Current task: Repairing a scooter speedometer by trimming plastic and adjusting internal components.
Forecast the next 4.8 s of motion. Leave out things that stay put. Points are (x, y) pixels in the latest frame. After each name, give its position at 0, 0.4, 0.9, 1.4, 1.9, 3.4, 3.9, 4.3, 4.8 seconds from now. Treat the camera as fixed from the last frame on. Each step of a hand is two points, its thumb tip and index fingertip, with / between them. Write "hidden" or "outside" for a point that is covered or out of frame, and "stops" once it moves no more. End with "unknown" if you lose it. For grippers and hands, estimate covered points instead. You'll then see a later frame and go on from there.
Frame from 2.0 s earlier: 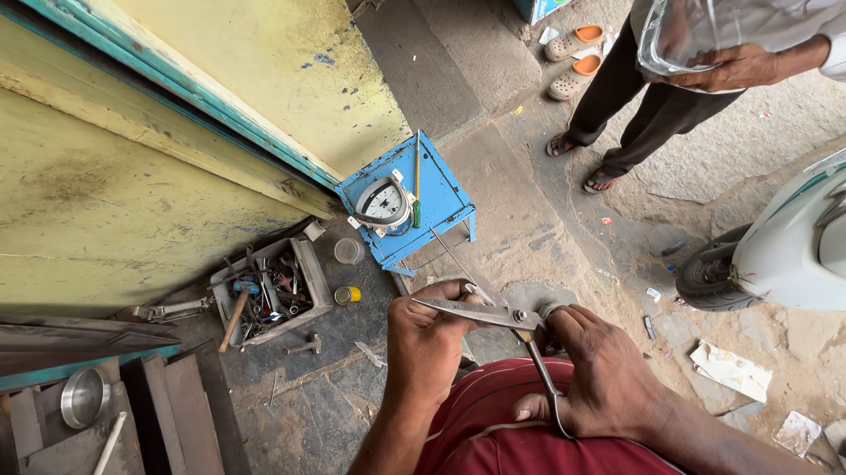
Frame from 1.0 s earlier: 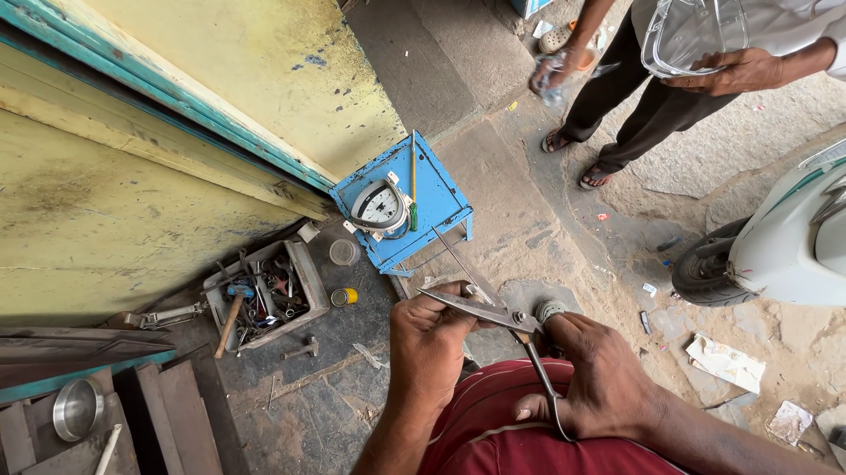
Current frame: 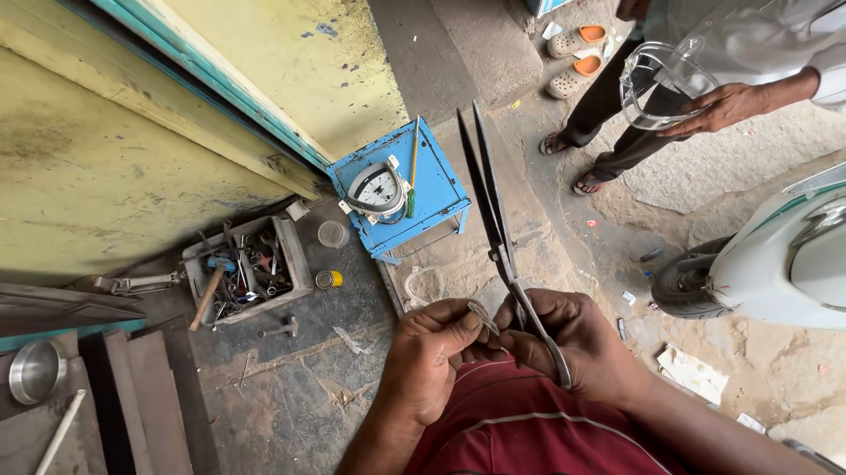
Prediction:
large metal scissors: (502, 257) (525, 248) (525, 243) (540, 243) (551, 241) (586, 285) (698, 299) (668, 267) (632, 277)
small clear plastic strip: (482, 315) (490, 315) (491, 308) (497, 306) (503, 309) hidden (605, 345) (584, 325) (558, 326)
left hand: (473, 315)/(486, 316) (473, 311)/(489, 311) (488, 313)/(488, 299) (497, 317)/(485, 287) (488, 318)/(484, 292) unknown
right hand: (505, 347)/(499, 339) (509, 334)/(504, 331) (512, 334)/(507, 328) (513, 329)/(518, 321) (517, 331)/(522, 326) (566, 347)/(560, 340) (627, 366)/(624, 366) (601, 345)/(595, 350) (570, 359)/(577, 350)

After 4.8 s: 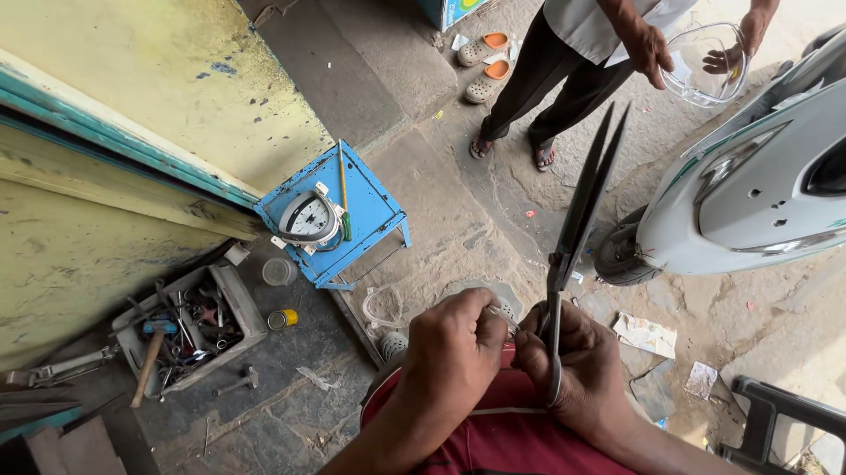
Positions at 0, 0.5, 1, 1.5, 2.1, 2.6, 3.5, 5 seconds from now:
large metal scissors: (560, 261) (572, 257) (551, 302) (545, 295) (539, 298) (535, 297) (535, 297) (518, 291)
small clear plastic strip: (504, 317) (508, 313) (489, 294) (496, 288) (494, 293) (497, 293) (501, 299) (465, 312)
left hand: (495, 311)/(493, 297) (499, 311)/(516, 305) (475, 291)/(487, 266) (480, 286)/(490, 258) (480, 290)/(491, 259) (484, 290)/(496, 259) (487, 298)/(501, 272) (478, 332)/(475, 293)
right hand: (520, 344)/(526, 335) (528, 342)/(534, 337) (533, 392)/(562, 366) (528, 381)/(556, 364) (522, 382)/(553, 369) (519, 382)/(549, 369) (519, 379)/(550, 370) (523, 370)/(528, 370)

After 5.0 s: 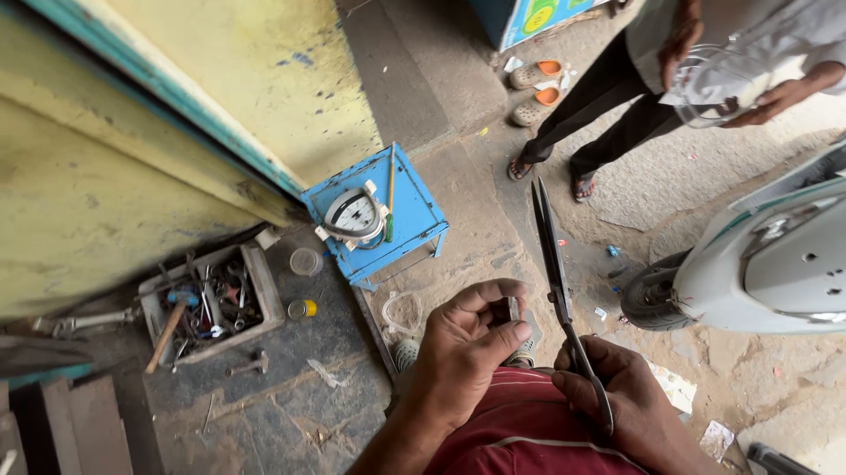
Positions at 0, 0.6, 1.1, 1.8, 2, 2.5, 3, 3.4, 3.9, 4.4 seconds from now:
large metal scissors: (559, 298) (468, 314) (481, 317) (509, 337) (509, 338) (504, 337) (500, 334) (497, 331) (498, 331) (486, 315)
small clear plastic strip: (513, 309) (402, 240) (364, 217) (363, 214) (363, 211) (366, 214) (367, 211) (367, 212) (368, 215) (364, 207)
left hand: (525, 329)/(524, 291) (405, 284)/(397, 262) (365, 221)/(354, 210) (372, 219)/(353, 201) (371, 217)/(353, 198) (373, 218)/(357, 200) (373, 216)/(357, 197) (374, 217)/(357, 198) (375, 219)/(358, 201) (370, 207)/(366, 201)
right hand: (556, 377)/(560, 378) (473, 373)/(482, 377) (486, 359)/(495, 361) (520, 376)/(525, 370) (519, 376)/(525, 370) (513, 373)/(519, 368) (507, 370)/(515, 366) (503, 366)/(509, 365) (504, 367)/(511, 363) (494, 353)/(501, 349)

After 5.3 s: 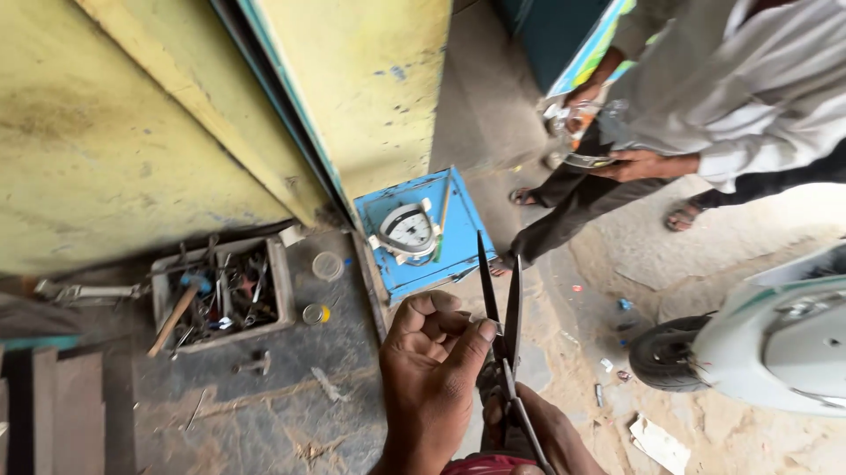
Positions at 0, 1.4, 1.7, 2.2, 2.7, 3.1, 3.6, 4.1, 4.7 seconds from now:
large metal scissors: (505, 367) (720, 461) outside outside outside outside outside outside outside
small clear plastic strip: (486, 325) (799, 439) outside outside outside outside outside outside hidden
left hand: (488, 327)/(465, 307) (797, 442)/(768, 404) (827, 474)/(810, 433) outside outside outside outside outside outside
right hand: (520, 450)/(485, 405) outside outside outside outside outside outside outside outside

